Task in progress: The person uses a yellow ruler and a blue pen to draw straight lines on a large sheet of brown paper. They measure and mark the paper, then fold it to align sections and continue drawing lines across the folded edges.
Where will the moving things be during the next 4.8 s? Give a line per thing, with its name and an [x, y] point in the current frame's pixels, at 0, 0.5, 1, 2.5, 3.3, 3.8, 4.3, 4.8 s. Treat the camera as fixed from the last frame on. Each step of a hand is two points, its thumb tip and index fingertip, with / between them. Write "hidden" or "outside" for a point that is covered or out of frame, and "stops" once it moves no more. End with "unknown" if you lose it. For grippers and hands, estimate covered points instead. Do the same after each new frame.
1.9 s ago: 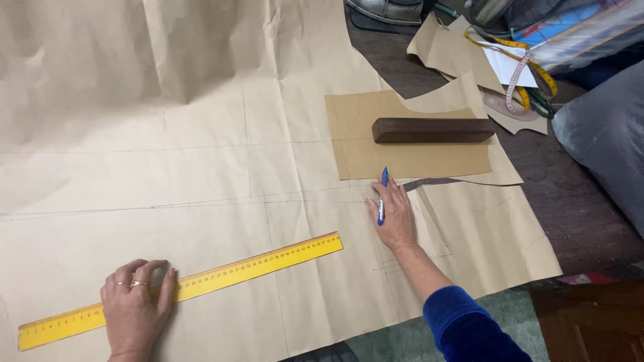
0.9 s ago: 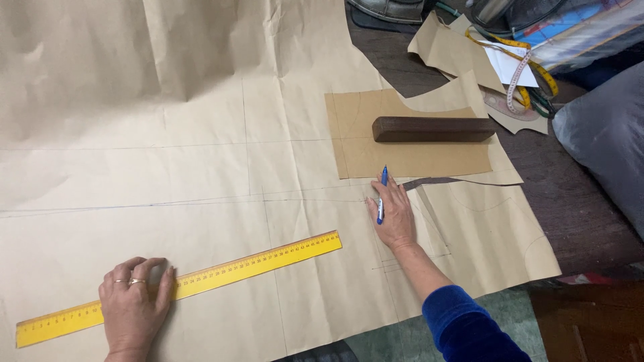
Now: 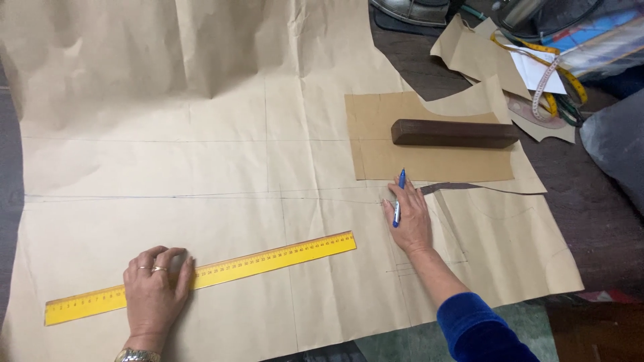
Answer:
left hand: [189, 262]/[180, 253] [189, 262]/[180, 252] [189, 262]/[180, 253] [189, 261]/[180, 252] [326, 209]/[324, 184] [344, 200]/[335, 175] stops

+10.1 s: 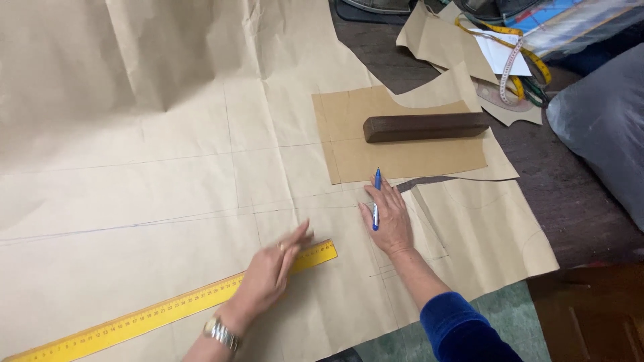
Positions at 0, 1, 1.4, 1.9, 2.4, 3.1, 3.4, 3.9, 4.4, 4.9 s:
blue pen: [376, 199] [376, 205] [361, 264] [403, 302] [421, 300] [421, 293] [421, 295] [421, 298] [422, 291] [419, 293]
left hand: [296, 248]/[308, 220] [305, 348]/[297, 355] [351, 330]/[350, 318] [399, 337]/[396, 332] [420, 336]/[408, 331] [418, 335]/[401, 336] [421, 337]/[408, 335] [424, 340]/[416, 342] [423, 336]/[425, 317] [425, 339]/[420, 336]
right hand: [361, 205]/[366, 188] [363, 209]/[365, 195] [353, 277]/[340, 272] [391, 329]/[397, 326] [412, 325]/[413, 323] [417, 322]/[412, 314] [415, 324]/[413, 317] [414, 333]/[413, 322] stops

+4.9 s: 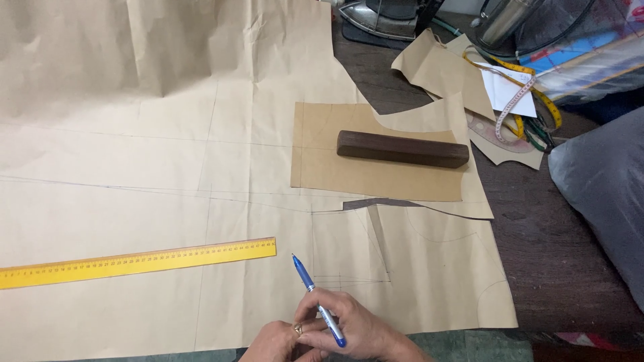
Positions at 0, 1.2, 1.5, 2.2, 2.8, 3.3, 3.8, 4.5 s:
blue pen: [319, 300] [319, 294] [357, 253] [367, 241] [395, 233] stops
left hand: [328, 353]/[328, 351] [320, 353]/[327, 332] [227, 272]/[227, 245] [208, 244]/[202, 224] stops
right hand: [298, 334]/[302, 322] [301, 311]/[296, 303] [338, 267]/[338, 241] [349, 251]/[351, 233] [377, 240]/[383, 218] [377, 241]/[380, 227] stops

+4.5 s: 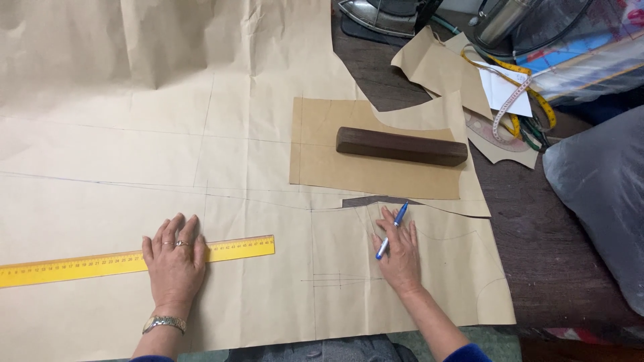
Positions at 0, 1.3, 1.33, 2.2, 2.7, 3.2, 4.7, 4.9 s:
left hand: [200, 240]/[196, 219] [201, 240]/[195, 220] [200, 240]/[195, 220] [201, 240]/[195, 220] [200, 240]/[195, 219] [201, 239]/[195, 219] [209, 243]/[197, 227] [218, 245]/[199, 238]

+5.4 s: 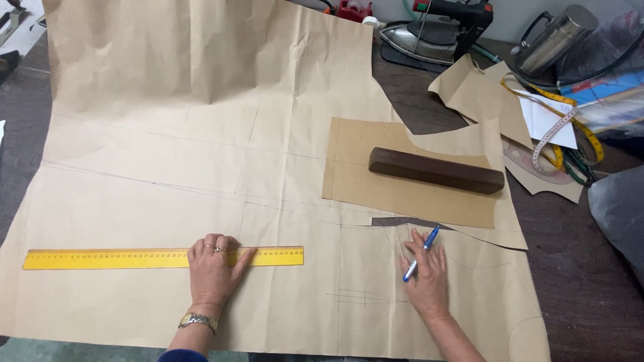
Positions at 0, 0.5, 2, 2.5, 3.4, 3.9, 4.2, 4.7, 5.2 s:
yellow ruler: [163, 258] [164, 259] [163, 263] [162, 263] [162, 263] [160, 265] [158, 265] [104, 275] [110, 166]
blue pen: [422, 253] [421, 253] [422, 254] [422, 254] [422, 254] [420, 250] [346, 254] [254, 272] [252, 257]
left hand: [253, 250]/[234, 245] [251, 249]/[233, 248] [245, 247]/[230, 254] [245, 247]/[231, 255] [243, 246]/[229, 254] [243, 246]/[229, 256] [243, 247]/[230, 257] [244, 254]/[229, 267] [167, 237]/[124, 213]
right hand: [402, 261]/[409, 238] [402, 260]/[406, 246] [402, 260]/[405, 246] [402, 260]/[410, 235] [401, 260]/[405, 247] [399, 256]/[402, 243] [328, 262]/[327, 239] [240, 299]/[237, 262] [229, 272]/[236, 251]

